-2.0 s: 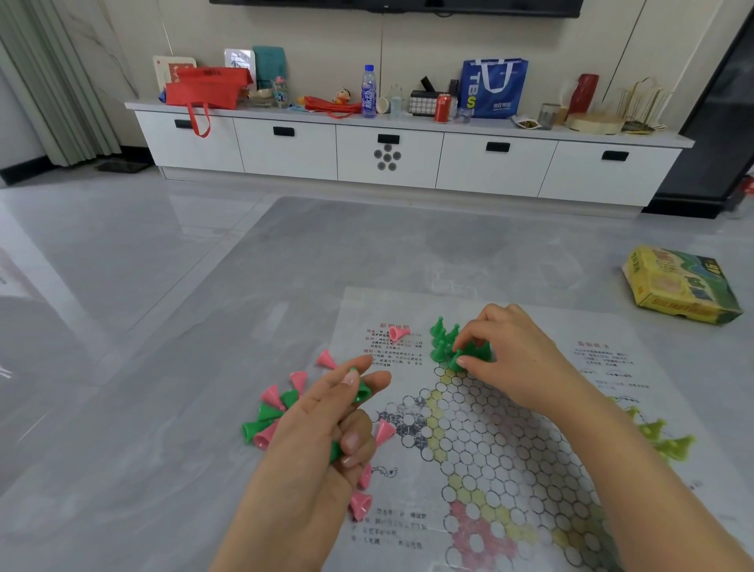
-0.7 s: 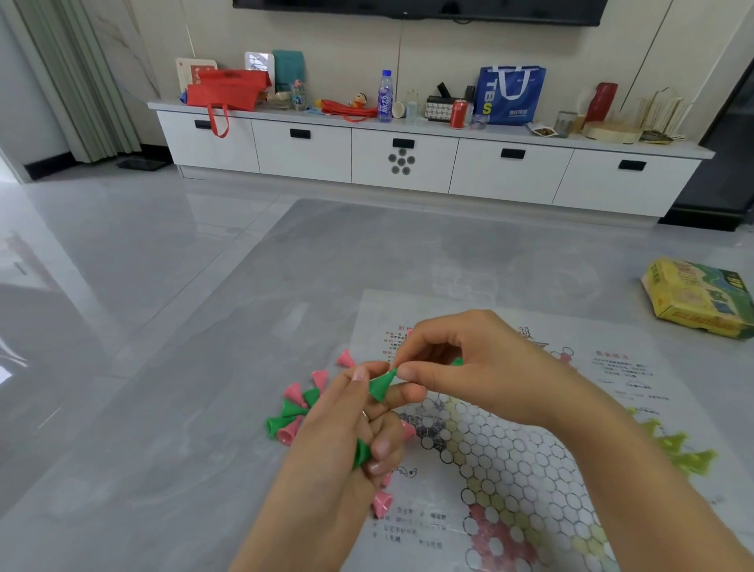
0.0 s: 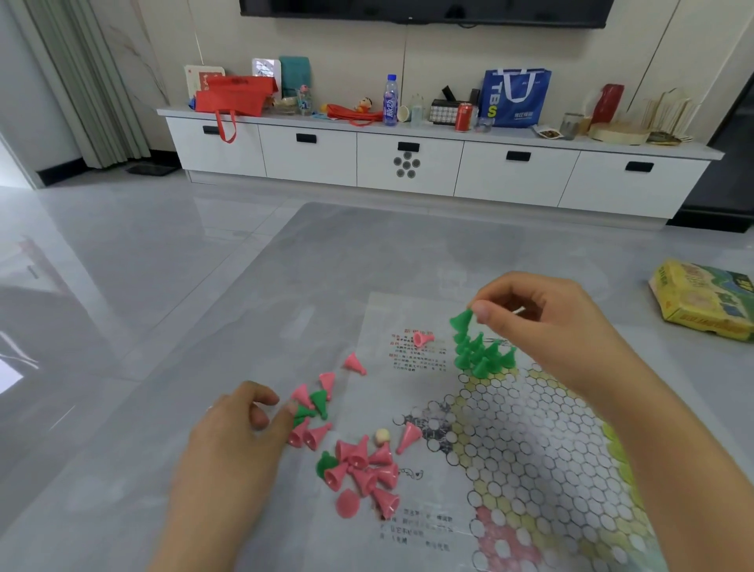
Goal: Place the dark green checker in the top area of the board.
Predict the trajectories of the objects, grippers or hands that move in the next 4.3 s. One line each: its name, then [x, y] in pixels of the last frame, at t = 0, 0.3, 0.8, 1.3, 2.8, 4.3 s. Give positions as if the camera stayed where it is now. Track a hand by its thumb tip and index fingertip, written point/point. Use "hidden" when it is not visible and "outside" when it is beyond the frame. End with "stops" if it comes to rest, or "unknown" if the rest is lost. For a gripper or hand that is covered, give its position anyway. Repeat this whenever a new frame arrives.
dark green checker: [462, 321] [488, 320] [470, 372] [467, 373] [480, 369] [480, 369]
dark green checker: [319, 402] [319, 402] [319, 402] [319, 402] [327, 397] [525, 368]
dark green checker: [303, 413] [303, 413] [303, 413] [303, 413] [260, 406] [363, 400]
dark green checker: [290, 424] [291, 423] [279, 408] [293, 404] [254, 391] [332, 373]
dark green checker: hidden hidden hidden hidden [256, 442] [331, 439]
left hand: [295, 399]/[286, 402] [310, 401]/[299, 408] [291, 390]/[299, 395] [298, 388]/[321, 394] [274, 378]/[281, 379] [361, 371]/[368, 370]
right hand: [470, 302]/[465, 310] [499, 303]/[493, 309] [462, 347]/[462, 347] [458, 350]/[457, 348] [324, 391]/[330, 377] [536, 355]/[519, 352]

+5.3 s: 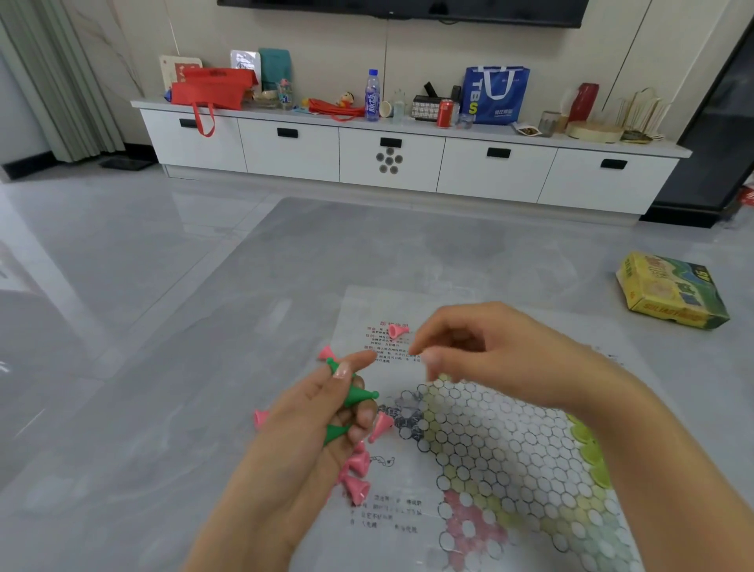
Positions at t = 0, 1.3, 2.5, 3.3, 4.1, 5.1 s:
dark green checker: [358, 395] [501, 341] [484, 361] hidden hidden [472, 369]
dark green checker: [333, 367] [343, 369] [373, 373] [414, 355] [471, 367] [470, 369]
dark green checker: [335, 433] [340, 441] [349, 438] hidden [376, 374] [399, 325]
left hand: [353, 372]/[381, 361] [363, 367]/[383, 377] [369, 378]/[389, 368] [382, 390]/[395, 359] [369, 361]/[383, 376] [312, 427]/[308, 431]
right hand: [415, 355]/[406, 357] [504, 324]/[495, 327] [483, 331]/[474, 334] [417, 339]/[412, 345] [467, 349]/[466, 352] [402, 314]/[395, 321]

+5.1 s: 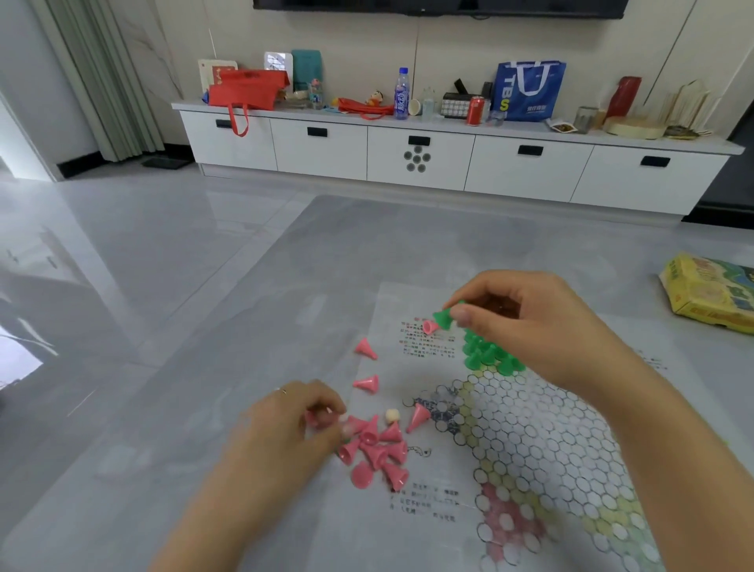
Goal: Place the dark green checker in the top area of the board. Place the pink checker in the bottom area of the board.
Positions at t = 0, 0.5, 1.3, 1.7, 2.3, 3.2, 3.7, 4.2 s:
dark green checker: [443, 318] [507, 337] [489, 371] [489, 372] hidden hidden hidden hidden
dark green checker: hidden [340, 430] [348, 386] [361, 385] [416, 389] [474, 373] stops
handful of pink checkers: [375, 446] [375, 446] [375, 446] [375, 446] [377, 441] [380, 433] [376, 424] [348, 427]
left hand: [354, 414]/[351, 417] [359, 399]/[349, 410] [362, 399]/[374, 374] [363, 397]/[383, 377] [415, 403]/[386, 390] [406, 433]/[410, 411] [381, 410]/[398, 398] [330, 416]/[338, 390]
right hand: [446, 308]/[439, 315] [505, 327]/[510, 332] [478, 357]/[480, 355] [479, 361]/[479, 353] [422, 380]/[413, 380] [467, 358]/[466, 358] [464, 349]/[464, 350] [369, 491]/[366, 396]

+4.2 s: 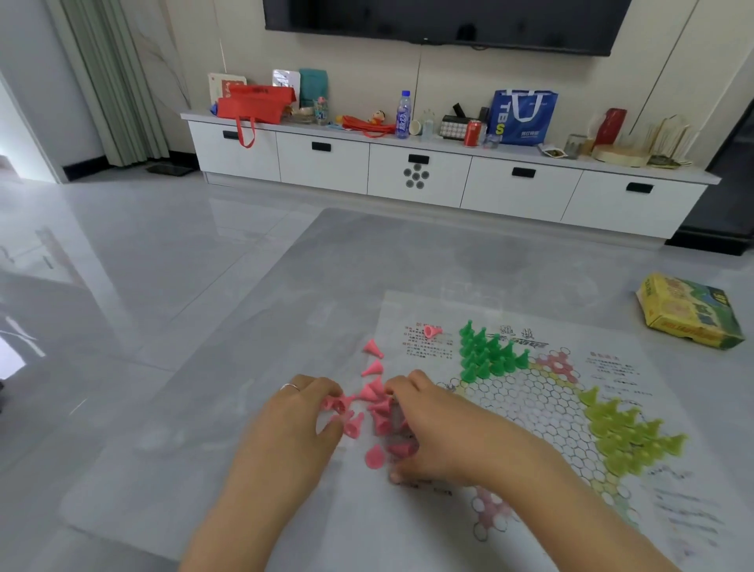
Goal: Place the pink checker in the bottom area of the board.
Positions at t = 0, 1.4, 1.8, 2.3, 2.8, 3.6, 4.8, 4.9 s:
pink checker: hidden [446, 412] [518, 449] [527, 473] [484, 529] stops
pink checker: hidden hidden hidden hidden hidden [467, 453] [504, 520] [503, 520]
handful of pink checkers: [359, 415] [400, 460] [426, 460] [415, 458] [419, 456] [433, 486] [400, 450] [401, 451]
left hand: [346, 403]/[352, 382] [417, 428]/[431, 425] [440, 431]/[458, 436] [428, 426]/[450, 434] [440, 418]/[453, 424] [466, 435]/[484, 444] [419, 425]/[439, 420] [419, 424]/[440, 419]
right hand: [379, 469]/[375, 388] [429, 420]/[417, 386] [501, 434]/[476, 412] [514, 475]/[520, 475] [478, 521]/[480, 527] [489, 511]/[490, 497] [497, 516]/[488, 504] [495, 515]/[488, 501]

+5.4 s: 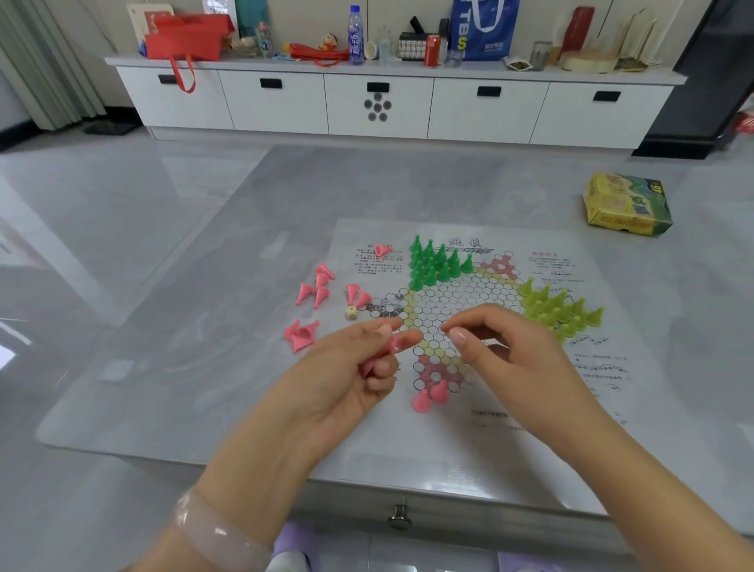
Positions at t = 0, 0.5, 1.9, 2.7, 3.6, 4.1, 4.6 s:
pink checker: [395, 344] [396, 351] [420, 376] stops
pink checker: hidden hidden [363, 344] [362, 344] [362, 341] [402, 338] [436, 330]
handful of pink checkers: [371, 366] [377, 378] [354, 354] [353, 352] [353, 352] [368, 380] [309, 333]
left hand: [394, 332]/[406, 329] [396, 323]/[418, 327] [367, 305]/[369, 327] [368, 303]/[371, 324] [365, 302]/[371, 327] [393, 335]/[402, 338] [325, 331]/[314, 307]
right hand: [448, 332]/[440, 331] [406, 323]/[397, 327] [417, 359]/[416, 377] [429, 365]/[434, 377] [432, 387]/[434, 387] [399, 354]/[388, 339] [436, 328]/[428, 332]

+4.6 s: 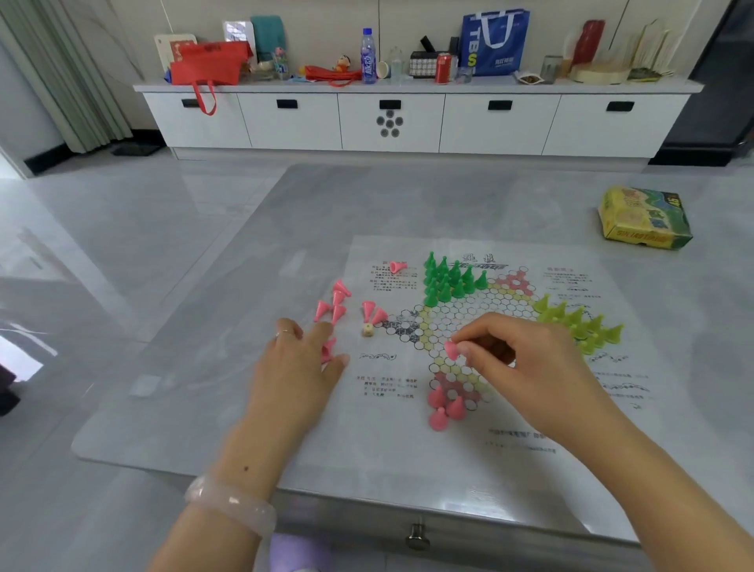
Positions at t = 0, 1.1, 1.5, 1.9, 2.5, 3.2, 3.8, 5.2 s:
pink checker: [452, 349] [470, 400] stops
pink checker: hidden [365, 334] [392, 346] [440, 361] [465, 351] [452, 389] stops
handful of pink checkers: [326, 350] [340, 351] [367, 370] [388, 361] [371, 350] [373, 372] [373, 371] [361, 369]
left hand: [342, 348]/[331, 324] [353, 323]/[370, 320] [395, 344]/[405, 337] [427, 366]/[434, 356] [411, 346]/[421, 333] [396, 337]/[408, 330] [391, 336]/[405, 330] [374, 351]/[391, 334]
right hand: [453, 347]/[445, 352] [467, 398]/[456, 395] [473, 391]/[457, 382] [447, 353]/[435, 369] [461, 346]/[462, 349] [448, 372]/[446, 386] [448, 371]/[446, 384] [441, 348]/[445, 359]

